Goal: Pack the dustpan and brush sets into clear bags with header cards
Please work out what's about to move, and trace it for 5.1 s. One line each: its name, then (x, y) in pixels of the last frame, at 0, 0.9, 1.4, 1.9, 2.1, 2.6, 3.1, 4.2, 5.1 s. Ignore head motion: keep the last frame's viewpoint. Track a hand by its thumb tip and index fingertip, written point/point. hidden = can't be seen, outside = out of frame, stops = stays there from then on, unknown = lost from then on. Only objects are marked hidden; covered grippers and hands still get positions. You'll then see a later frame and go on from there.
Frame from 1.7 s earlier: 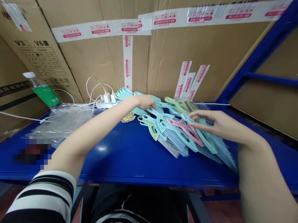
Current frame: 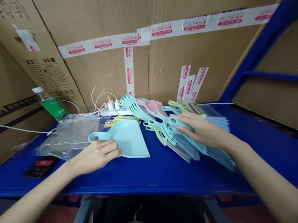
light blue dustpan: (126, 138) (131, 154) (133, 164) (132, 165) (133, 165) (134, 167) (135, 167) stops
light blue hand brush: (189, 129) (150, 150) (142, 162) (133, 160) (134, 161) (139, 162) (134, 163) stops
left hand: (118, 151)/(118, 156) (111, 141)/(113, 144) (114, 144)/(110, 152) (112, 136)/(117, 145) (114, 138)/(115, 147) (115, 140)/(117, 149) (116, 142)/(117, 148) (117, 148)/(118, 152) (117, 153)/(118, 154)
right hand: (175, 127)/(164, 119) (125, 151)/(123, 145) (116, 155)/(113, 147) (110, 148)/(107, 140) (111, 148)/(111, 145) (134, 170)/(125, 145) (127, 170)/(120, 147) unknown

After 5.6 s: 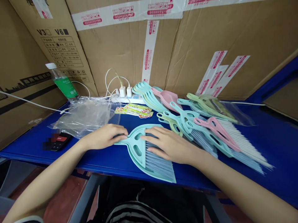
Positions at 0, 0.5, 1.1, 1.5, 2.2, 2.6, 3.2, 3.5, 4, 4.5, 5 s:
yellow-green header card: hidden hidden hidden (136, 110) (136, 110) (136, 111) (136, 114) (135, 114) (131, 122) (134, 136) (144, 124)
left hand: (128, 137)/(127, 142) (137, 125)/(129, 128) (137, 132)/(131, 133) (136, 131)/(131, 133) (131, 120)/(132, 117) (129, 120)/(132, 114) (129, 118)/(134, 115) (127, 117)/(130, 119) (124, 113)/(131, 116) (138, 131)/(138, 136) (136, 123)/(140, 116)
right hand: (146, 148)/(140, 141) (151, 136)/(142, 139) (160, 114)/(151, 112) (161, 119)/(154, 116) (157, 119)/(144, 120) (148, 137)/(138, 122) (146, 167)/(133, 133) (146, 167)/(133, 133) (144, 140)/(142, 132) (142, 129)/(136, 125) (151, 124)/(154, 125)

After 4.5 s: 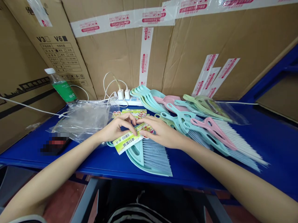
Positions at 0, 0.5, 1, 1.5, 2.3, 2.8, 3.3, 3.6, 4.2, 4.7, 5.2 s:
yellow-green header card: (132, 138) (142, 126) (148, 132) (158, 137) (155, 142) (152, 142) (155, 145) (155, 147) stops
left hand: (136, 132)/(136, 137) (134, 125)/(138, 118) (133, 123)/(136, 117) (126, 122)/(128, 124) (127, 122)/(129, 121) (133, 129)/(135, 128) (133, 129)/(136, 131) stops
right hand: (140, 130)/(134, 127) (149, 125)/(152, 126) (146, 133)/(137, 123) (155, 135)/(141, 125) (153, 139)/(140, 132) (155, 141)/(142, 138) (156, 141)/(148, 143) (157, 144)/(147, 144) (152, 150)/(153, 137) (155, 154)/(147, 130) (154, 154)/(145, 130)

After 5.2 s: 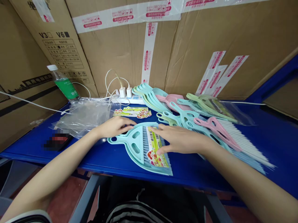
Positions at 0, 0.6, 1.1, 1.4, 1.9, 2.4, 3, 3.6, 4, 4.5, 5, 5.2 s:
clear plastic bag: (85, 116) (85, 116) (85, 116) (85, 116) (85, 116) (85, 116) (85, 116) (85, 116) (87, 116) (90, 119) stops
left hand: (134, 128)/(138, 129) (134, 128)/(137, 129) (134, 128)/(136, 129) (134, 128)/(135, 130) (134, 128)/(135, 131) (134, 128)/(135, 131) (117, 112)/(116, 111) (106, 117)/(106, 115) (110, 118)/(115, 115) (114, 120)/(120, 119) stops
right hand: (155, 153)/(147, 128) (155, 152)/(148, 128) (154, 133)/(151, 122) (160, 126)/(155, 125) (163, 123)/(156, 127) (161, 123)/(156, 127) stops

